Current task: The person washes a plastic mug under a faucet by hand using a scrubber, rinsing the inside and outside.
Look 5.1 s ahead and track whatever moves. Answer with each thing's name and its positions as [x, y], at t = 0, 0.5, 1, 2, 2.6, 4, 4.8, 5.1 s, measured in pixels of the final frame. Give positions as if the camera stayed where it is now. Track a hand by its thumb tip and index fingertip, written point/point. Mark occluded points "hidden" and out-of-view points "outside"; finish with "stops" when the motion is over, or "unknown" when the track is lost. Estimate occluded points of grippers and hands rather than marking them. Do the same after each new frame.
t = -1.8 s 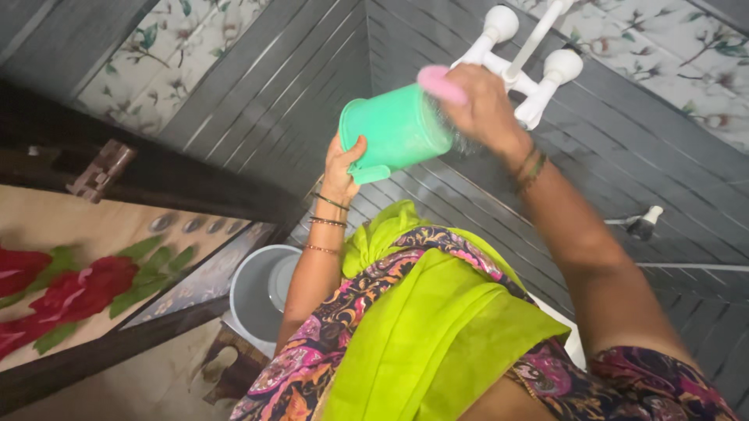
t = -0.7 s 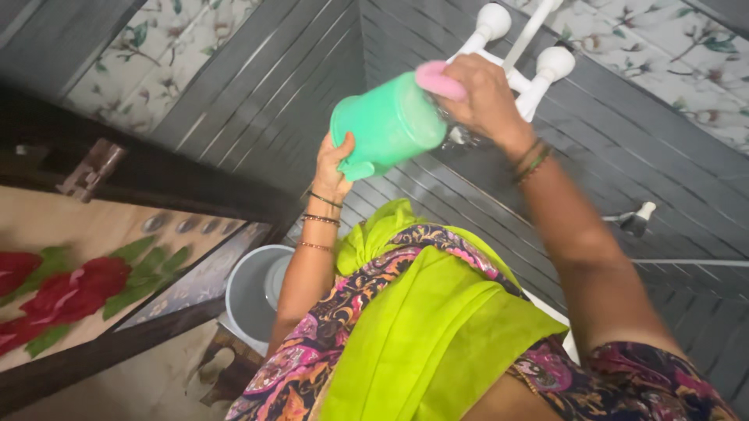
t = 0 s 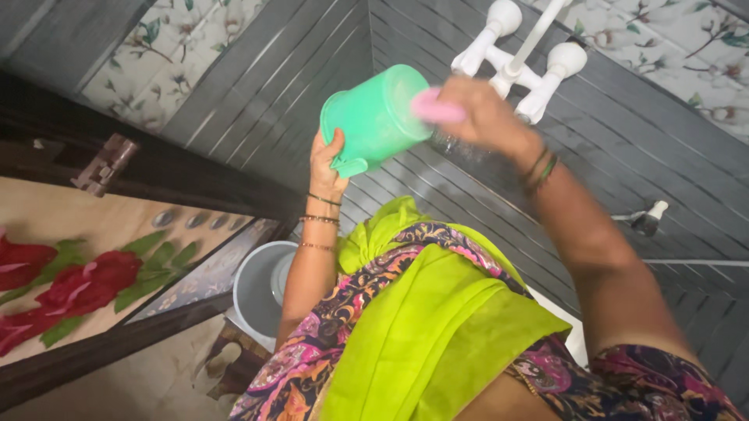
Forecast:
green plastic mug: [376, 118] [393, 128] [379, 130] [364, 126] [361, 119] [396, 127] [423, 127] [419, 129]
pink sponge with steel wool scrubber: [440, 115] [440, 87] [422, 116] [496, 113] [503, 118] [576, 134] [569, 125] [569, 113]
left hand: [342, 128]/[346, 108] [356, 129]/[359, 108] [352, 132]/[353, 106] [313, 139]/[328, 125] [380, 150]/[376, 128] [389, 157]/[396, 138] [412, 153]/[419, 136] [409, 154]/[415, 137]
right hand: [434, 129]/[425, 111] [440, 90]/[432, 71] [430, 110]/[426, 99] [482, 104]/[486, 97] [490, 110]/[492, 87] [595, 124]/[609, 142] [555, 141]/[598, 131] [552, 125]/[579, 105]

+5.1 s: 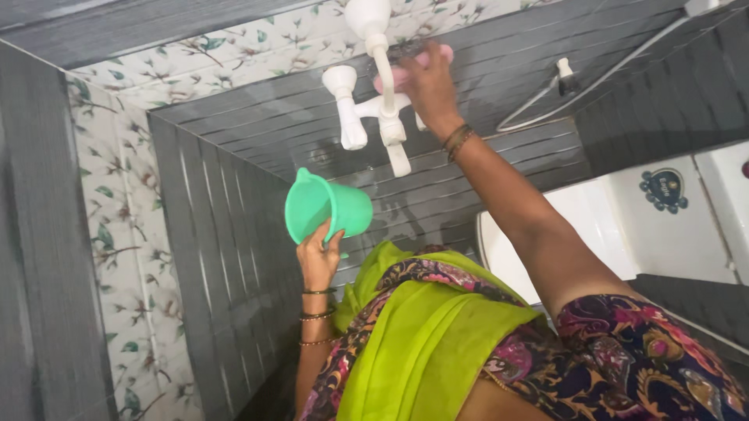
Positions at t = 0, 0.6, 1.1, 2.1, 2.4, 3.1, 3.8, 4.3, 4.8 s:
green plastic mug: [328, 209] [326, 211] [317, 219] [282, 217] [278, 224] [289, 223] [288, 223] [298, 213] [300, 216]
pink sponge with steel wool scrubber: [406, 67] [424, 78] [329, 116] stops
white handheld sprayer with hose: hidden hidden hidden hidden [553, 161] [329, 226] [335, 247] [337, 246] [338, 227]
left hand: [341, 231]/[331, 217] [337, 231]/[325, 216] [323, 229]/[309, 217] [263, 223]/[255, 217] [258, 240]/[251, 231] [272, 248]/[275, 240] [280, 250]/[286, 243] [315, 226]/[311, 219] [319, 242]/[319, 235]
right hand: [405, 88]/[403, 60] [421, 117]/[430, 70] [603, 94]/[632, 65] unknown

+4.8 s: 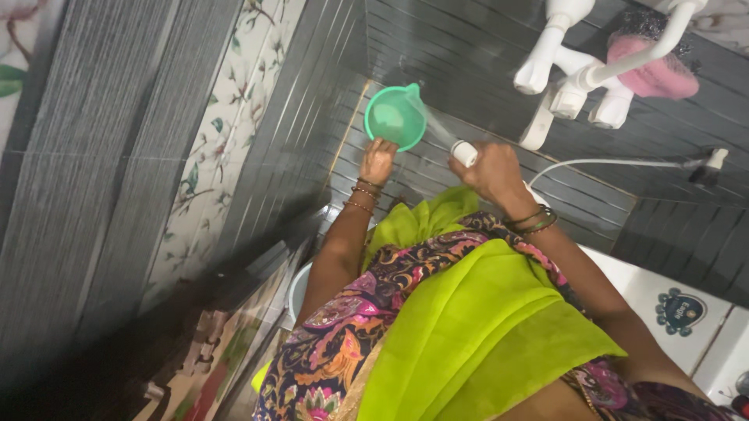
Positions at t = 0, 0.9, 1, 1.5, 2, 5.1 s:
green plastic mug: [396, 117] [398, 124] [400, 127] [397, 130] [403, 111] [332, 135]
white handheld sprayer with hose: [467, 156] [462, 174] [462, 173] [465, 170] [455, 174] hidden
left hand: [391, 153]/[396, 147] [376, 121]/[371, 122] [375, 120]/[372, 128] [365, 135]/[370, 142] [384, 111]/[386, 116] [331, 159]/[328, 154]
right hand: [450, 164]/[468, 161] [446, 181]/[462, 174] [446, 180]/[463, 175] [447, 175]/[466, 171] [439, 181]/[453, 175] outside

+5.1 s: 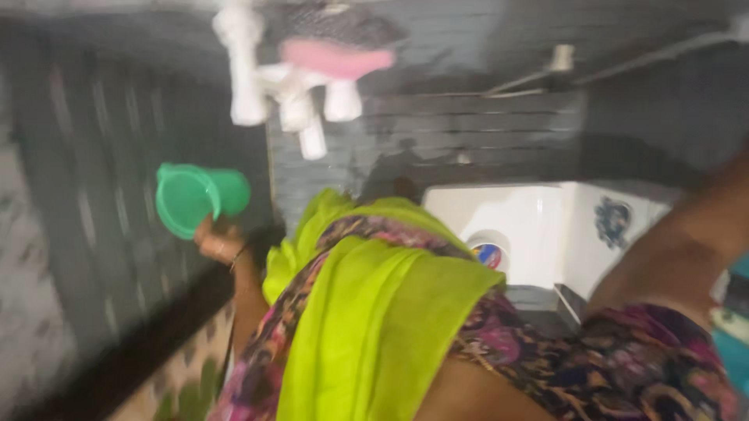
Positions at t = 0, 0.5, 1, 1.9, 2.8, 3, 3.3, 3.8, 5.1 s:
green plastic mug: [200, 198] [199, 198] [202, 198] [381, 120] [218, 53] [188, 86] [168, 126] [180, 172] [214, 172]
left hand: [213, 219]/[208, 216] [215, 224]/[202, 216] [180, 219]/[184, 221] [317, 93]/[324, 78] [174, 84]/[188, 69] [155, 132]/[169, 118] [141, 173]/[156, 166] [157, 200]/[168, 195] [191, 170]/[188, 171]
right hand: [740, 35]/outside [594, 51]/[594, 49] [429, 159]/[425, 155] [382, 75]/[375, 86] unknown

